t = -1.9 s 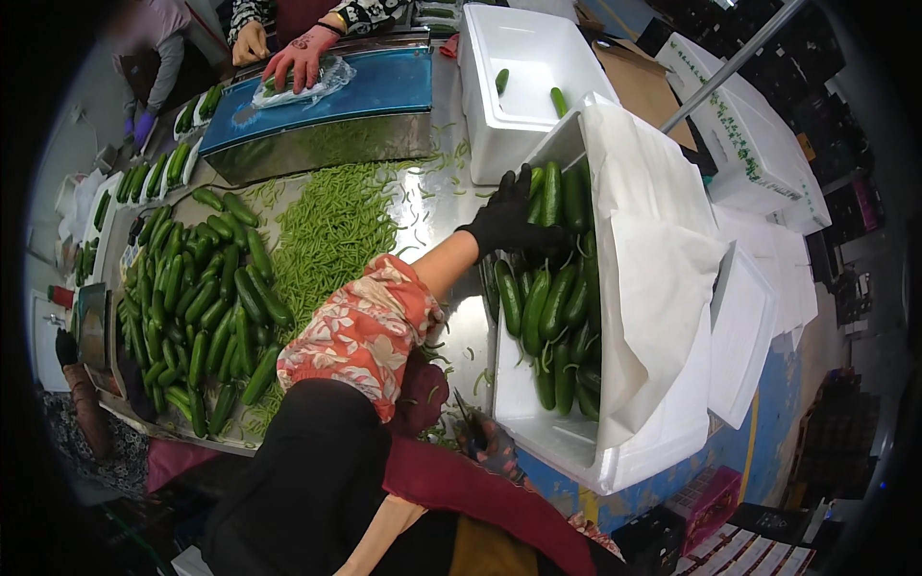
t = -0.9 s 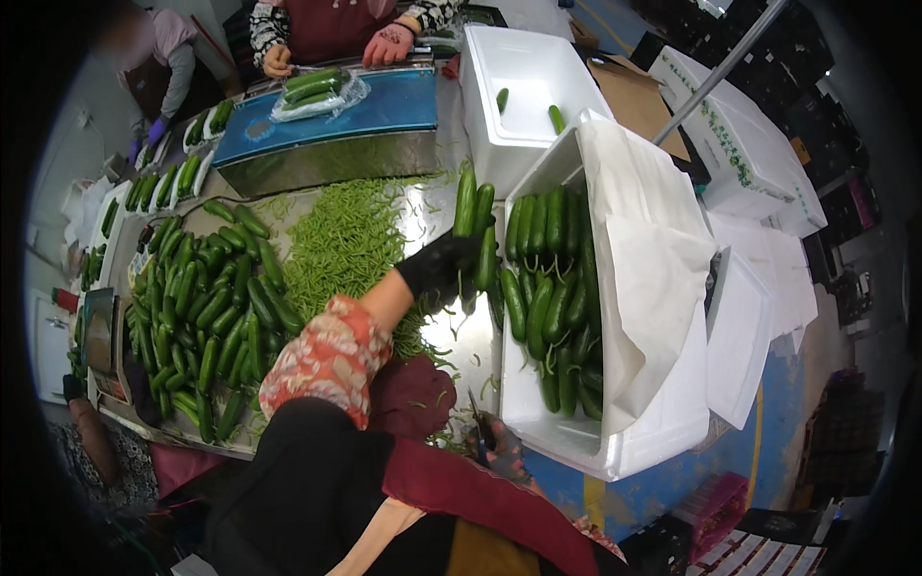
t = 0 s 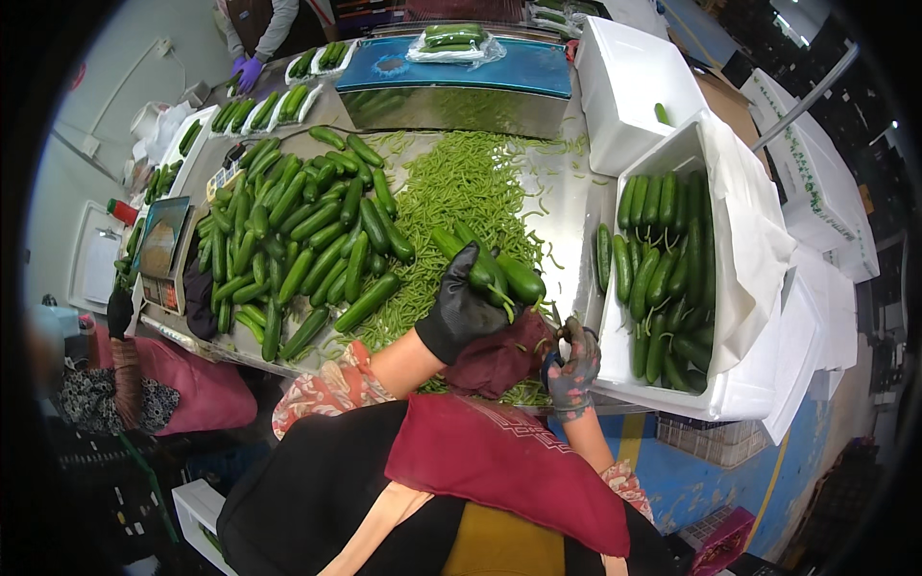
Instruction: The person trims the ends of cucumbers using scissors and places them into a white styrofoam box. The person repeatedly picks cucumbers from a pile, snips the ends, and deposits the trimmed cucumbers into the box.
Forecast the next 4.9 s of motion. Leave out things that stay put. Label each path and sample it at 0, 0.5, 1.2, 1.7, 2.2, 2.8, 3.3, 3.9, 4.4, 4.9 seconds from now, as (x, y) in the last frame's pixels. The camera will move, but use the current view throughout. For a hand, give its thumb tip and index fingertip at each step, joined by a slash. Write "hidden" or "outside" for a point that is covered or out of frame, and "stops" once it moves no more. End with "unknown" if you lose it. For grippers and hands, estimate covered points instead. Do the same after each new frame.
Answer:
blue-handled scissors: (560, 334) (534, 335) (516, 327) (543, 354) (533, 377) (559, 366) (566, 371) (560, 367) (557, 377) (561, 369)
bunch of green cucumbers: (488, 268) (479, 275) (480, 279) (437, 248) (271, 182) hidden hidden hidden hidden hidden
left hand: (473, 248)/(503, 248) (461, 251)/(494, 254) (470, 264)/(509, 266) (473, 279)/(441, 230) (287, 189)/(262, 171) (626, 219)/(616, 193) (653, 204)/(634, 179) (636, 199)/(634, 188) (649, 213)/(609, 178) (642, 211)/(613, 173)
right hand: (553, 344)/(567, 321) (540, 350)/(546, 328) (514, 344)/(525, 324) (564, 345)/(539, 335) (534, 377)/(537, 355) (554, 392)/(556, 364) (550, 393)/(566, 364) (552, 386)/(552, 367) (567, 387)/(537, 381) (562, 383)/(556, 364)

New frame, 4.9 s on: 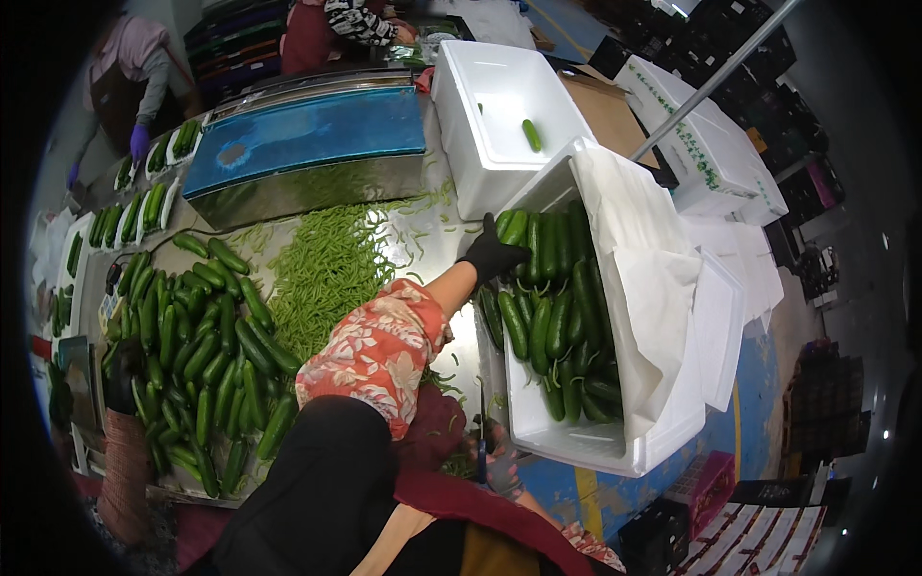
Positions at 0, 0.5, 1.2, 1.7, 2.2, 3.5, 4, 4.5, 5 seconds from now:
blue-handled scissors: (481, 432) (527, 279) (504, 301) (490, 378) (508, 417) (469, 417) (471, 431) (455, 422) (457, 416)
bunch of green cucumbers: (511, 236) (505, 242) (460, 272) (437, 351) (443, 409) (419, 439) (398, 410) (399, 402) (403, 392)
left hand: (527, 253)/(490, 216) (518, 247)/(513, 232) (462, 293)/(481, 279) (460, 397)/(451, 316) (460, 426)/(450, 365) (431, 439)/(425, 388) (352, 380)/(402, 373) (356, 372)/(412, 364) (362, 361)/(405, 356)
right hand: (486, 447)/(475, 427) (510, 288)/(538, 268) (495, 307)/(505, 272) (471, 393)/(484, 340) (520, 429)/(483, 390) (489, 449)/(448, 399) (480, 446)/(483, 426) (460, 440)/(459, 421) (460, 433)/(464, 407)

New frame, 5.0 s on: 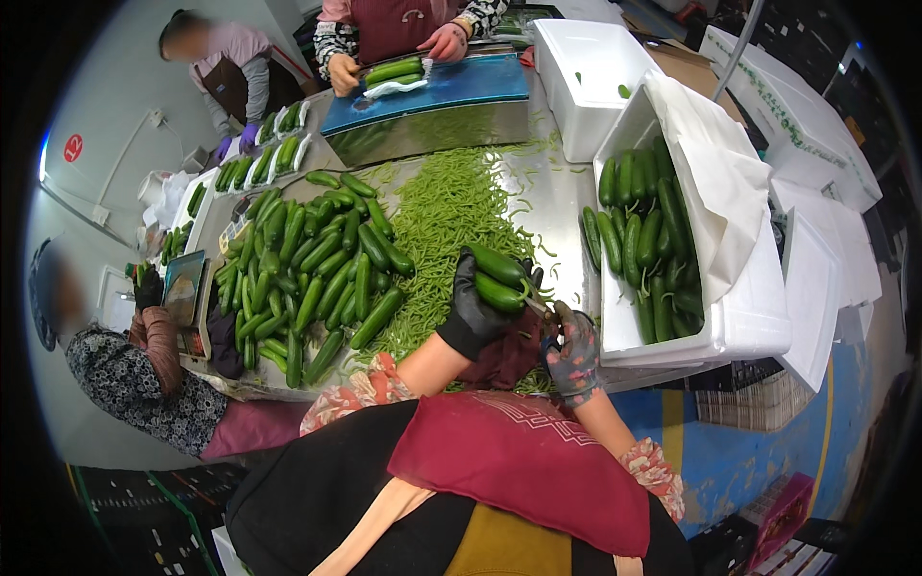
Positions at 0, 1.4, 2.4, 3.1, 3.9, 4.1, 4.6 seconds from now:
blue-handled scissors: (547, 314) (565, 358) (550, 354) (556, 365) (545, 355) (556, 353) (553, 356)
pair of green cucumbers: hidden hidden (532, 290) (489, 302) (453, 274) (318, 217) hidden
left hand: (465, 250)/(504, 251) (605, 270)/(653, 245) (520, 322)/(536, 269) (481, 328)/(489, 282) (460, 306)/(456, 254) (332, 242)/(307, 204) (499, 243)/(521, 231)
right hand: (548, 334)/(555, 305) (557, 377)/(563, 355) (543, 373)/(550, 350) (548, 379)/(553, 355) (537, 369)/(543, 346) (549, 364)/(557, 342) (544, 365)/(545, 354)

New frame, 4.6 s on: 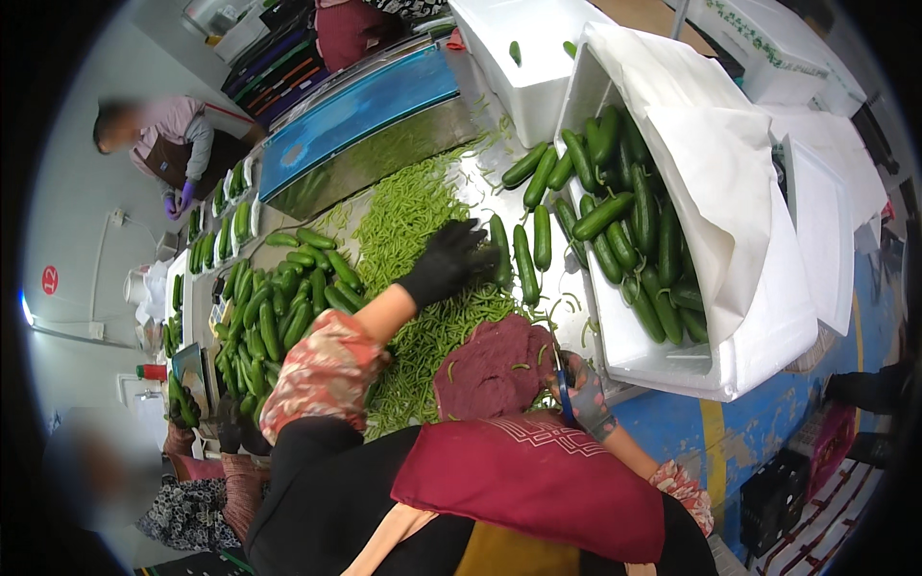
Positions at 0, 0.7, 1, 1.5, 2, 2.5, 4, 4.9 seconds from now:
blue-handled scissors: (559, 367) (559, 368) (546, 361) (558, 359) (553, 371) (555, 366) (555, 368) (539, 385)
pair of green cucumbers: (513, 256) (509, 263) (510, 298) (501, 332) (303, 299) hidden hidden hidden
left hand: (472, 267)/(491, 250) (497, 281)/(507, 242) (501, 322)/(504, 276) (498, 356)/(497, 307) (315, 325)/(290, 298) (500, 227)/(490, 186) (619, 140)/(625, 139) (634, 97)/(649, 94)
right hand: (551, 381)/(551, 364) (549, 384)/(555, 358) (538, 378)/(546, 345) (547, 379)/(549, 353) (549, 382)/(546, 363) (551, 382)/(547, 364) (537, 392)/(545, 378) (535, 395)/(537, 361)

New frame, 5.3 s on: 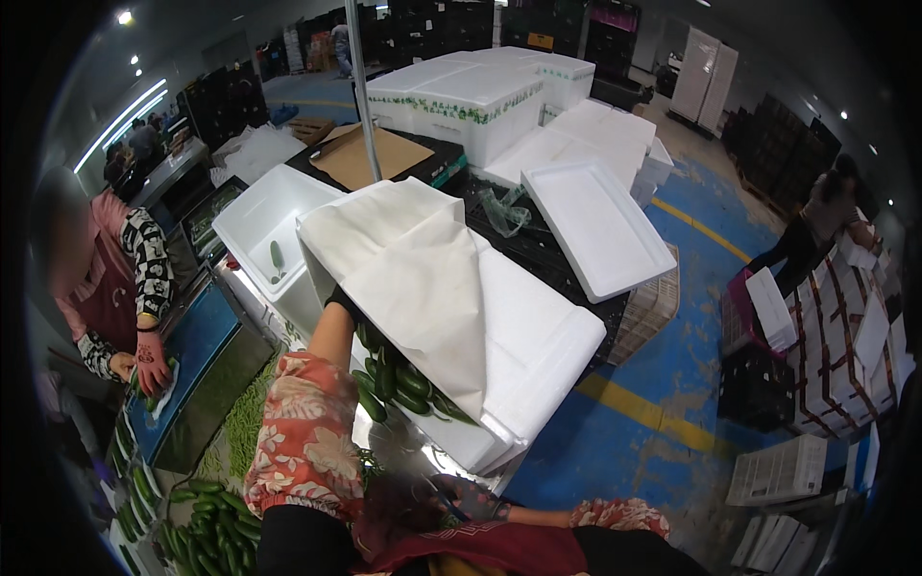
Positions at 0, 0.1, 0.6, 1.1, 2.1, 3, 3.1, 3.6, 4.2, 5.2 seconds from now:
blue-handled scissors: (444, 498) (440, 499) (457, 471) (407, 447) (402, 449) (421, 462) (428, 454) (424, 464) (408, 454) (407, 466)
bunch of green cucumbers: hidden hidden (352, 388) (342, 438) (358, 445) (334, 443) (313, 443) (289, 466) (358, 479) (377, 474)
left hand: (362, 257)/(375, 249) (361, 257)/(375, 248) (306, 360)/(336, 352) (299, 432)/(313, 418) (313, 437)/(341, 420) (289, 440)/(304, 422) (296, 434)/(276, 422) (321, 468)/(262, 439) (380, 476)/(347, 462) (388, 474)/(334, 462)
right hand: (434, 506)/(427, 480) (436, 508)/(431, 480) (458, 488)/(449, 466) (412, 458)/(400, 434) (415, 460)/(397, 436) (426, 471)/(415, 456) (435, 455)/(422, 453) (424, 446)/(410, 464) (406, 437)/(403, 465) (395, 474)/(397, 470)

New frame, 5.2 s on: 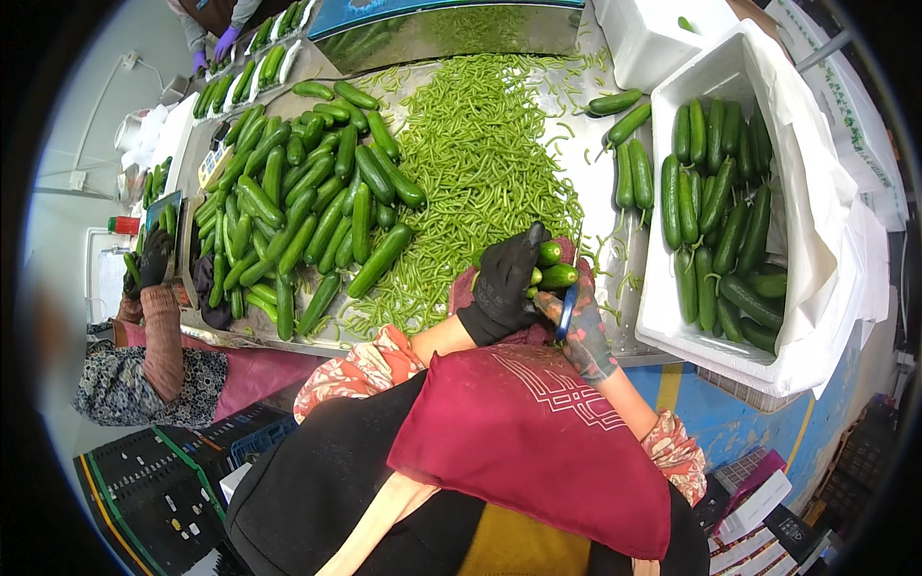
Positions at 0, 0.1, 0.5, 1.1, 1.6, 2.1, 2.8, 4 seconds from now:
blue-handled scissors: (572, 285) (573, 285) (598, 272) (583, 254) (604, 266) (581, 280) (593, 300) (612, 296)
bunch of green cucumbers: (547, 268) (547, 268) (550, 270) (553, 275) (405, 201) (241, 182) hidden hidden
bunch of green cucumbers: (632, 176) (632, 176) (632, 176) (632, 176) (632, 176) (632, 176) (628, 185) (560, 187)
left hand: (559, 285)/(538, 230) (560, 286)/(537, 228) (560, 289)/(546, 230) (560, 295)/(551, 232) (391, 175)/(387, 146) (203, 165)/(216, 165) (614, 174)/(637, 167) (541, 226)/(565, 195)
right hand: (558, 282)/(558, 271) (567, 287)/(567, 271) (620, 260)/(583, 270) (582, 253)/(569, 240) (605, 264)/(590, 263) (578, 281)/(569, 275) (577, 304)/(577, 287) (604, 311)/(603, 290)

